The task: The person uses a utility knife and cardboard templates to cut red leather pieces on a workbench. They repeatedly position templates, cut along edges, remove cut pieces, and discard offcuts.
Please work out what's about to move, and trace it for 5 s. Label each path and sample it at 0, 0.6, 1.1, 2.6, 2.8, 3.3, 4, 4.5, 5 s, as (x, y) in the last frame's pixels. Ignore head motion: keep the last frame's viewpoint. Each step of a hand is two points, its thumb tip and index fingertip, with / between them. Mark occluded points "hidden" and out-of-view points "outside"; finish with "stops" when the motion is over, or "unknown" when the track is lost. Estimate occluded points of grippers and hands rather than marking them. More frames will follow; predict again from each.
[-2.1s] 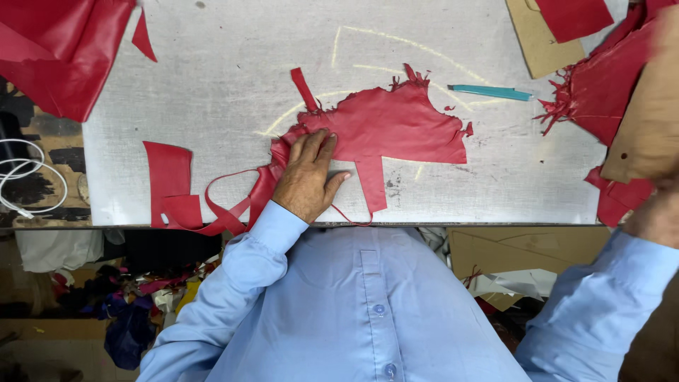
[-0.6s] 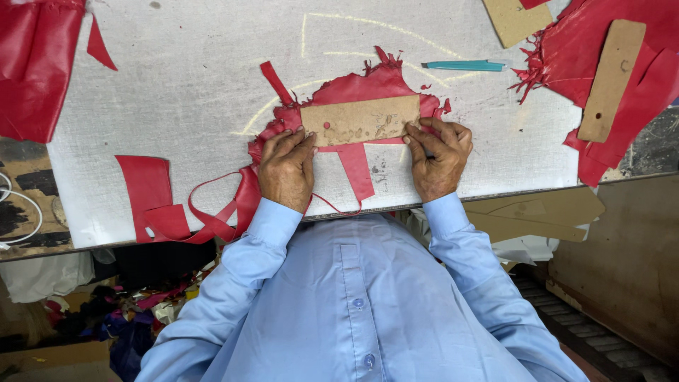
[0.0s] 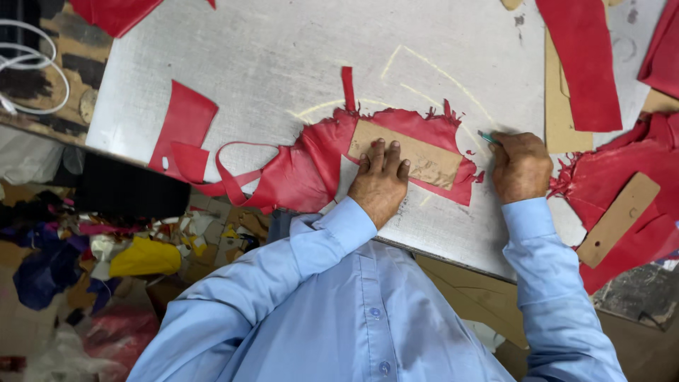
rectangular cardboard template: (405, 155) (404, 151) (419, 168) (404, 152) (416, 153) (453, 155) (441, 153) (440, 155) (457, 166)
teal utility knife: (490, 138) (489, 145) (393, 90) (505, 161) (499, 171) (481, 172) (392, 158) (518, 198) (529, 237)
small red leather offcut: hidden hidden hidden hidden hidden hidden (500, 176) (506, 178) (517, 182)
left hand: (395, 182)/(403, 158) (393, 180)/(397, 157) (392, 181)/(394, 158) (396, 174)/(406, 156) (417, 160)/(431, 153) (443, 149)/(468, 152) (404, 134)/(454, 139) (427, 136)/(451, 138) (434, 168)/(449, 147)
right hand: (499, 141)/(500, 130) (503, 142)/(504, 133) (369, 145)/(344, 143) (514, 171)/(504, 160) (501, 178)/(508, 168) (478, 175)/(486, 160) (412, 173)/(398, 158) (529, 207)/(522, 192) (516, 248)/(520, 234)

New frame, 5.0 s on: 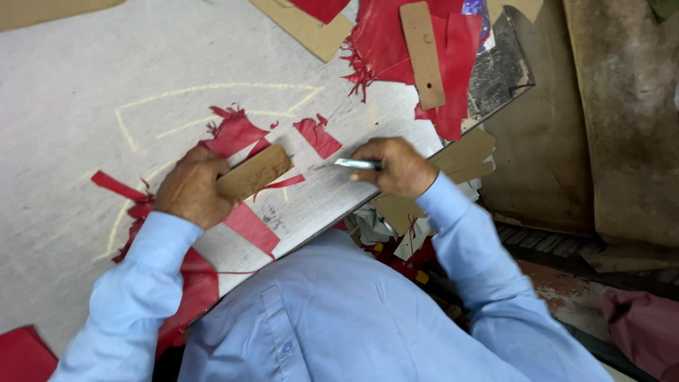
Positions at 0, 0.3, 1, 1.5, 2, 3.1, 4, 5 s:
rectangular cardboard template: (253, 173) (322, 166) (455, 75) (455, 75) (455, 75) (455, 75) (455, 75) (492, 59)
teal utility knife: (360, 163) (331, 154) (258, 128) (236, 172) (279, 86) hidden (368, 113) (368, 113)
large ragged red leather piece: (193, 281) (193, 281) (172, 268) (185, 254) (181, 170) (198, 121) (194, 165) (221, 144)
frayed red leather offcut: (233, 135) (233, 135) (206, 156) hidden hidden hidden hidden hidden
red leather rectangle: (258, 149) (347, 138) hidden hidden hidden (494, 49) stops
left hand: (237, 193)/(230, 167) (342, 185)/(334, 127) (143, 320)/(69, 320) (166, 325)/(140, 319) (94, 255)/(97, 250) (90, 129)/(82, 148) (130, 168)/(107, 170) (292, 205)/(253, 154)
right hand: (355, 184)/(351, 169) (351, 173)/(357, 141) (252, 169)/(236, 127) (221, 217)/(204, 197) (233, 112)/(251, 113) (266, 84)/(282, 95) (227, 228)/(238, 131) (464, 93)/(483, 75)

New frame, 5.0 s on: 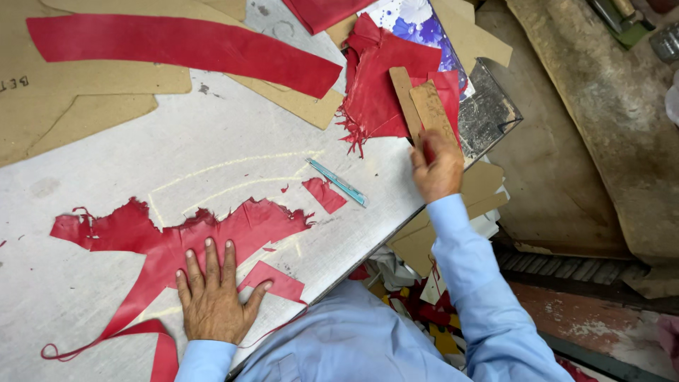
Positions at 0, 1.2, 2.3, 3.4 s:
rectangular cardboard template: (433, 117) (433, 113) (233, 238) (234, 245)
large ragged red leather piece: (196, 242) (194, 250) (168, 252) (168, 252)
left hand: (269, 286)/(226, 245) (257, 284)/(216, 252) (184, 293)/(170, 281) (180, 298)/(174, 286)
right hand: (408, 154)/(420, 137) (434, 142)/(448, 124) (278, 240)/(268, 214) (273, 244)/(268, 236)

